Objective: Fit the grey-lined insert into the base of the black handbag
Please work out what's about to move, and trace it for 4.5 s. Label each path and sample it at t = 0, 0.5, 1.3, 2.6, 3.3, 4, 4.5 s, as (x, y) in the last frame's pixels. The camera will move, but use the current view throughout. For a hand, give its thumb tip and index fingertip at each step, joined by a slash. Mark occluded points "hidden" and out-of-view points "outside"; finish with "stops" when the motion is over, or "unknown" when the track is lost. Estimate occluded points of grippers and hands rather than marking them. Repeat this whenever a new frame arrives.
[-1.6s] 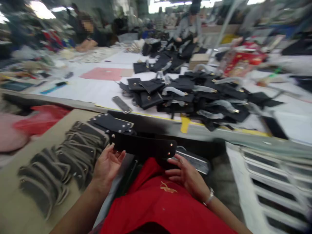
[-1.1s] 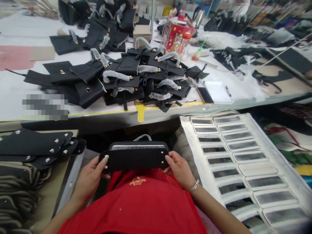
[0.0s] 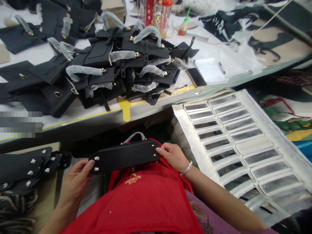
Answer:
black handbag with wrapped handle: (131, 142) (130, 142) (138, 143) (135, 142) (117, 146) (114, 145) (111, 146)
left hand: (96, 160)/(95, 161) (92, 163)/(91, 166) (151, 165)/(148, 140) (157, 158)/(156, 143) (102, 151)/(99, 149) (93, 159)/(94, 165) (93, 159)/(91, 165)
right hand: (157, 148)/(162, 155) (158, 147)/(163, 154) (157, 149)/(162, 155) (157, 149)/(163, 155) (153, 149)/(161, 156) stops

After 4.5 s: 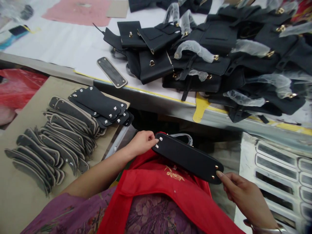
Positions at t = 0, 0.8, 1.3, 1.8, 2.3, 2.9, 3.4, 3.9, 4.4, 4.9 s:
black studded base insert panel: (187, 159) (185, 159) (188, 161) (188, 160) (189, 161) (189, 158) (187, 157) (188, 157) (180, 155) (182, 156)
black handbag with wrapped handle: (184, 143) (190, 148) (196, 152) (196, 150) (195, 149) (192, 148) (189, 148) (190, 146) (185, 142) (187, 143)
left hand: (158, 140)/(153, 144) (212, 189)/(226, 166) (213, 188)/(224, 168) (211, 186)/(225, 169) (165, 136)/(159, 134) (157, 141)/(151, 143) (155, 142)/(150, 145) (155, 141)/(149, 143) (176, 166)/(179, 137) (177, 169)/(178, 142)
right hand: (217, 173)/(223, 186) (221, 176)/(224, 187) (223, 178)/(226, 189) (224, 180)/(228, 189) (227, 176)/(235, 167) (160, 157)/(166, 136) (159, 156)/(164, 136) (159, 153)/(164, 135) (182, 171)/(193, 144) (182, 170)/(192, 147)

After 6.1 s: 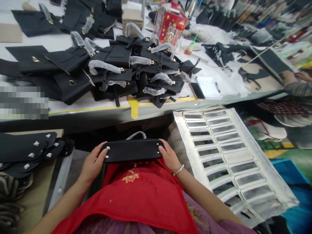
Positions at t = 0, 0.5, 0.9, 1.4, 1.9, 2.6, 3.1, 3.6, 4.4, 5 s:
black studded base insert panel: (133, 151) (134, 150) (130, 150) (123, 151) (133, 147) (137, 148) (137, 151) (136, 153) (130, 145) (113, 137)
black handbag with wrapped handle: (135, 140) (137, 140) (131, 139) (125, 156) (138, 149) (138, 141) (143, 151) (149, 163) (151, 154) (138, 145)
right hand: (161, 146)/(159, 140) (161, 149)/(158, 139) (145, 150)/(144, 138) (110, 144)/(119, 143) (108, 158)/(113, 138) (163, 144)/(160, 138) unknown

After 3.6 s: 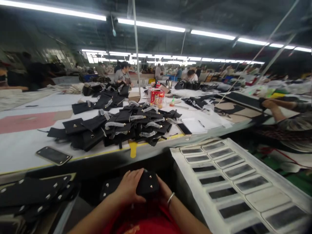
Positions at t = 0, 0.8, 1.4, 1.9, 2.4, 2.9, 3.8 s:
black studded base insert panel: (129, 187) (124, 179) (112, 170) (75, 161) outside (99, 226) (105, 227)
black handbag with wrapped handle: (141, 198) (142, 187) (130, 177) (84, 185) (72, 215) (109, 216) (110, 221)
left hand: (142, 201)/(144, 171) (139, 186)/(139, 163) (124, 173)/(122, 154) (62, 183)/(61, 175) (27, 193)/(30, 169) (88, 179)/(88, 170) (96, 173)/(104, 167)
right hand: (155, 174)/(146, 182) (148, 185)/(147, 188) (154, 185)/(150, 179) (99, 174)/(104, 164) (70, 182)/(71, 177) unknown

